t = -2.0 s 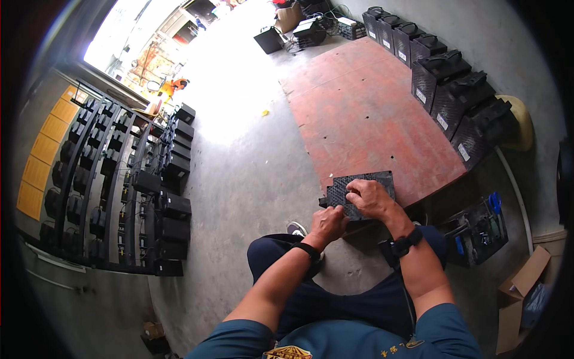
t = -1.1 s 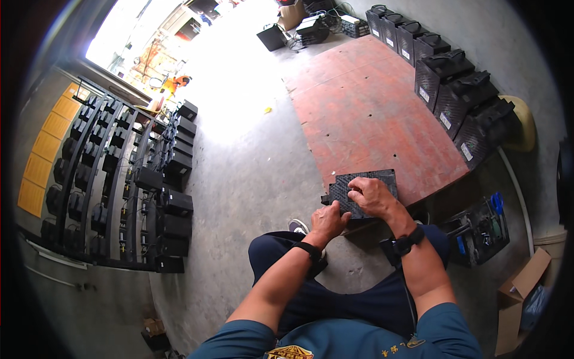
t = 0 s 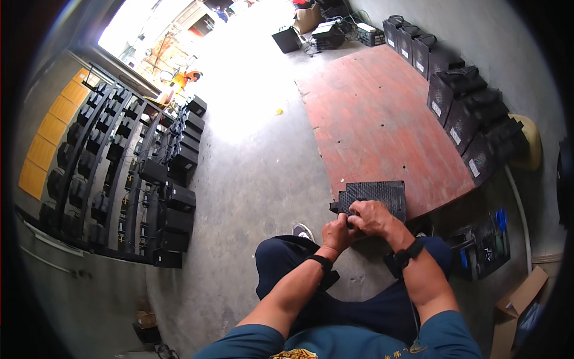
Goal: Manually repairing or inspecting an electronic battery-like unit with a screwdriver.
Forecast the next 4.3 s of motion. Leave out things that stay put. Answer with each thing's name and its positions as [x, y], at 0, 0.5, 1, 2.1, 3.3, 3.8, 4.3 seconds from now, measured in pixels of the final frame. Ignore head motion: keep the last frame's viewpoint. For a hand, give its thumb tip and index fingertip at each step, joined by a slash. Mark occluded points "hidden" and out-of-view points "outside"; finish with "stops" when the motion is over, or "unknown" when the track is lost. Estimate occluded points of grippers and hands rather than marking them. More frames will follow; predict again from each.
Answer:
left hand: [358, 226]/[346, 222] [298, 230]/[287, 218] [296, 234]/[286, 225] [300, 231]/[291, 229] [299, 232]/[291, 229] unknown

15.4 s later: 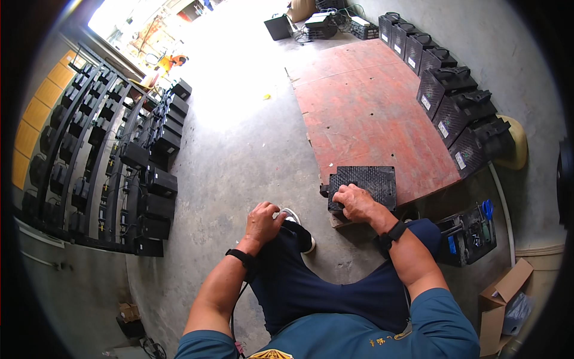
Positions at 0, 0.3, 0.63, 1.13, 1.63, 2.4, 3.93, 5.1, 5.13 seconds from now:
black-handled screwdriver: [340, 206] [341, 202] [340, 203] [341, 203] [341, 202] [341, 203] [349, 199] [345, 208] [345, 208]

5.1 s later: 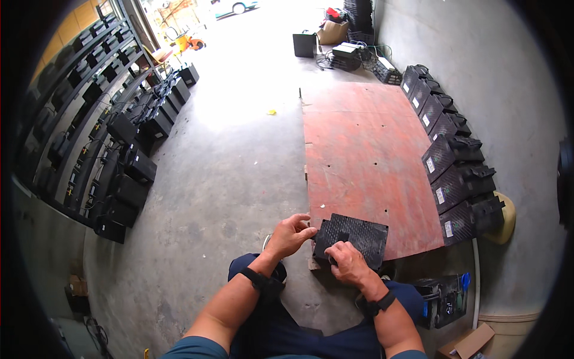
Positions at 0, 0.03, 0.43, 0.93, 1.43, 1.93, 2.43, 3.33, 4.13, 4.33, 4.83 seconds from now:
left hand: [313, 229]/[309, 218] [313, 229]/[308, 219] [333, 229]/[332, 218] [337, 222]/[333, 214] [335, 217]/[331, 210] [331, 203]/[326, 199] [327, 204]/[323, 198] [318, 202]/[316, 194] [331, 205]/[326, 199] stops

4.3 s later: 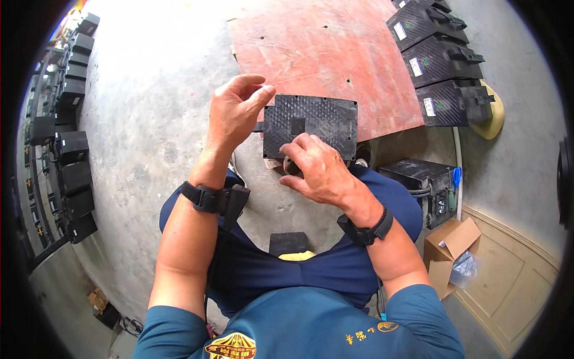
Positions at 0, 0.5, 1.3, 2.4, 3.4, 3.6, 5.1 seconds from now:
left hand: [270, 87]/[263, 81] [270, 88]/[263, 80] [265, 89]/[260, 82] [267, 91]/[264, 84] [280, 96]/[272, 88] [279, 97]/[271, 89] [284, 96]/[275, 88]

